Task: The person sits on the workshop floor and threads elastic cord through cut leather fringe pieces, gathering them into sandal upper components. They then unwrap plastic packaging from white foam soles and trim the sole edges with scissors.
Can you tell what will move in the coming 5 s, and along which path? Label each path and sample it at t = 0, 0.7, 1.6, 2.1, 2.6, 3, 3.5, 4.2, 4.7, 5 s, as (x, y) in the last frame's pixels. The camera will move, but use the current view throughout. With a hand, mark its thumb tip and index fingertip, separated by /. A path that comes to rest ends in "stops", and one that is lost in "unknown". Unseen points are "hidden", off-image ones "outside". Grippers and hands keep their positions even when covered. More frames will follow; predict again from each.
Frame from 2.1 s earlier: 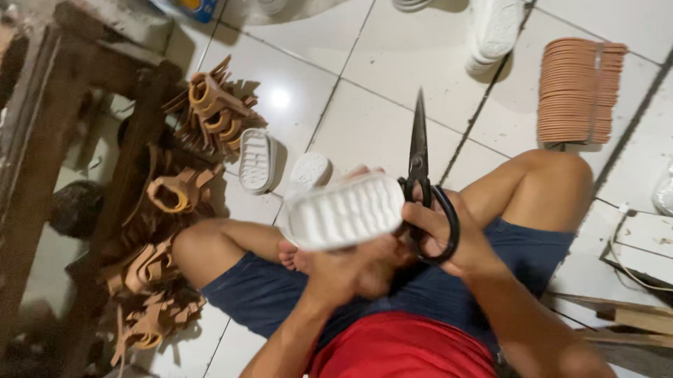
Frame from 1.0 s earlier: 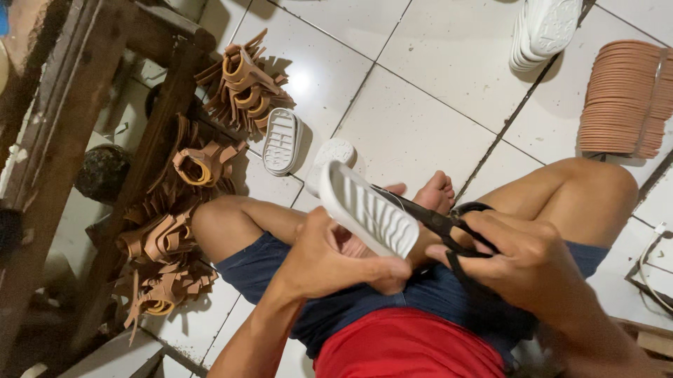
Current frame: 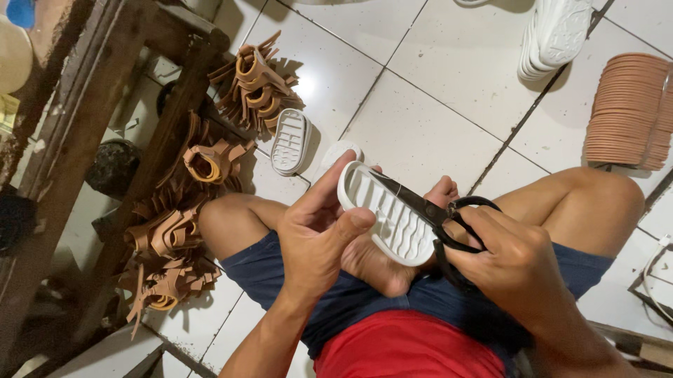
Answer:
black-handled scissors: (437, 216) (442, 211) (456, 171) (454, 238) (453, 234) (441, 230) (456, 192) (417, 185) (422, 217) (415, 223)
white ribbed foam sole: (386, 213) (388, 247) (378, 232) (333, 245) (339, 227) (393, 228) (401, 190) (419, 82) stops
white ribbed foam sole: (287, 140) (287, 140) (287, 140) (287, 140) (287, 140) (287, 140) (287, 140) (352, 181) (369, 180) (370, 183)
left hand: (372, 214)/(350, 156) (353, 212)/(374, 171) (419, 257)/(393, 181) (397, 247)/(331, 172) (392, 258)/(354, 181) (401, 294)/(415, 241) (400, 190)/(399, 176) (350, 172)/(327, 141) (368, 205)/(333, 156) (391, 214)/(344, 178)
right hand: (449, 239)/(459, 221) (457, 232)/(477, 232) (430, 206)/(427, 197) (443, 286)/(462, 244) (445, 274)/(460, 254) (448, 261)/(465, 256) (436, 213)/(432, 207) (402, 205)/(397, 200) (423, 242)/(430, 217) (407, 252)/(425, 247)

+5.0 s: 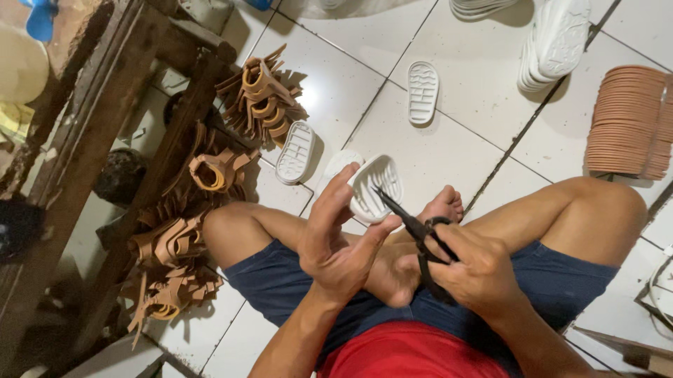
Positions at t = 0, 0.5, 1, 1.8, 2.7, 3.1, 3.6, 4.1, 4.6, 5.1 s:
black-handled scissors: (419, 231) (444, 240) (433, 228) (442, 232) (451, 226) (453, 227) (466, 221) (441, 227) (457, 243) (450, 241)
white ribbed foam sole: (375, 189) (363, 202) (394, 230) (397, 253) (386, 268) (384, 270) (352, 261) (337, 217) (341, 226) (338, 201)
left hand: (395, 221)/(348, 185) (323, 197)/(317, 148) (370, 217)/(360, 173) (363, 228)/(366, 190) (360, 211)/(392, 220) (361, 208)/(389, 230) (378, 215)/(393, 203) (385, 242)/(355, 180) (392, 262)/(348, 183) (383, 251)/(351, 181)
right hand: (411, 260)/(429, 255) (434, 281)/(450, 252) (442, 256)/(450, 235) (458, 262)/(467, 266) (464, 241)/(488, 245) (458, 246)/(488, 246) (448, 250)/(447, 235) (438, 262)/(432, 240) (452, 281)/(480, 261) (437, 275)/(478, 260)

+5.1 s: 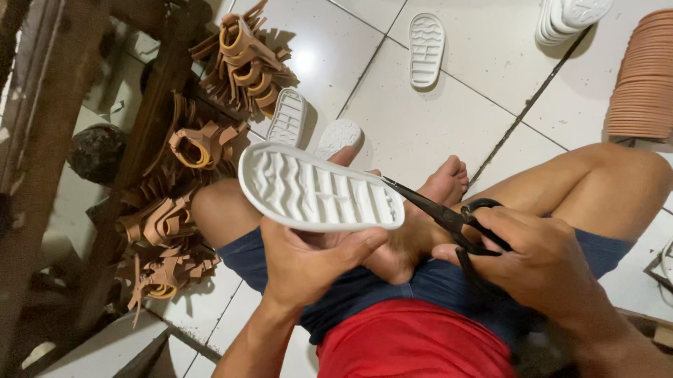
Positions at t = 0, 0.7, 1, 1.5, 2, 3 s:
black-handled scissors: (451, 220) (432, 219) (443, 213) (446, 218) (450, 218) (455, 205)
white ribbed foam sole: (319, 191) (371, 221) (365, 250) (380, 216) (401, 238) (379, 257)
left hand: (376, 238)/(343, 160) (380, 282)/(394, 231) (380, 317)/(410, 223) (336, 203)/(344, 149) (371, 232)/(369, 170) (354, 199)/(397, 201)
right hand: (437, 256)/(481, 241) (442, 242)/(467, 238) (433, 247)/(418, 230) (439, 263)/(450, 224) (463, 244)/(478, 235) (467, 214)/(500, 224)

